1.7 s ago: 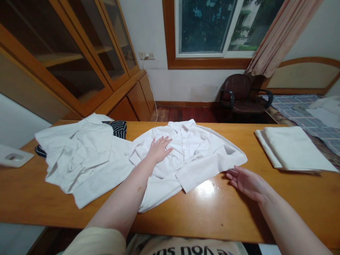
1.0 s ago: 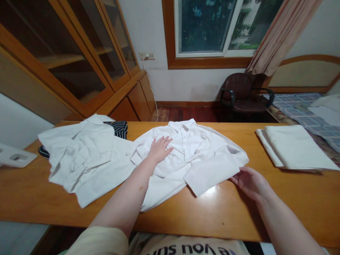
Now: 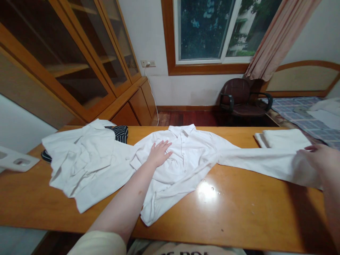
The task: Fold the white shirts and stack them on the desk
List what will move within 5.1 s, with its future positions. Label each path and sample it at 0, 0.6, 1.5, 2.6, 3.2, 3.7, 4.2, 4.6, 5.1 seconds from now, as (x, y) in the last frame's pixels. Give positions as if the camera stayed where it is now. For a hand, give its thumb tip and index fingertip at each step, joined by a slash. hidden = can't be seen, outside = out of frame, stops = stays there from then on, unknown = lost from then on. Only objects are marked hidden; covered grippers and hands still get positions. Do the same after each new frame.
white button-up shirt: (182, 159) (180, 159) (186, 158) (181, 157) (183, 157) (184, 159) (186, 172) (186, 165) (185, 165)
left hand: (171, 152)/(171, 144) (172, 151)/(171, 143) (172, 144)/(170, 137) (137, 168)/(138, 164) (141, 167)/(136, 159) (132, 170)/(131, 172) (104, 207)/(101, 218) (143, 178)/(141, 168) (171, 200)/(179, 181)
right hand: (294, 148)/(302, 152) (187, 190)/(181, 181) (229, 190)/(227, 194) (219, 185)/(217, 186) (249, 185)/(246, 184) (261, 181)/(260, 177) (261, 186)/(259, 188) (236, 178)/(236, 173) (217, 206)/(215, 197)

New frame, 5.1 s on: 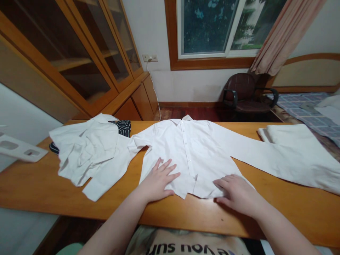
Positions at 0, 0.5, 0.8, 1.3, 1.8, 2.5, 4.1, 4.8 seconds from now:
white button-up shirt: (187, 159) (188, 166) (189, 173) (189, 173) (189, 173) (189, 173) hidden (188, 171)
left hand: (173, 191)/(180, 173) (169, 207)/(175, 195) (164, 191)/(170, 181) (158, 196)/(154, 204) (171, 162)/(172, 150) (170, 163)/(173, 152) unknown

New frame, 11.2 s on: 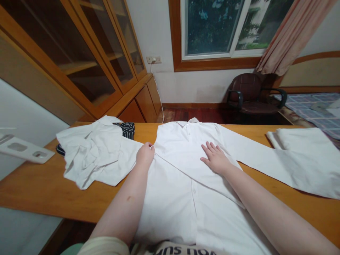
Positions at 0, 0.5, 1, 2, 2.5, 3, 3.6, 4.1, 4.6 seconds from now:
left hand: (152, 147)/(152, 146) (169, 151)/(167, 142) (159, 138)/(157, 139) (153, 139)/(152, 141) (150, 147)/(148, 145) (162, 130)/(158, 128) (160, 132)/(157, 130) (152, 146)/(155, 141) (151, 148)/(156, 147)
right hand: (200, 159)/(202, 147) (207, 157)/(205, 148) (210, 155)/(208, 147) (208, 159)/(208, 147) (209, 160)/(208, 147) (208, 161)/(206, 154) (213, 169)/(214, 171) (217, 174)/(209, 171) (224, 185)/(226, 186)

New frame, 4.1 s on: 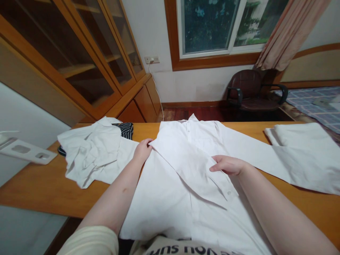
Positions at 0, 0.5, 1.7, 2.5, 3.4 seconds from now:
left hand: (150, 146)/(153, 141) (149, 147)/(154, 146) (149, 145)/(150, 143) (166, 145)/(158, 137) (171, 127)/(163, 122)
right hand: (213, 171)/(205, 168) (220, 182)/(223, 183) (233, 180)/(238, 189) unknown

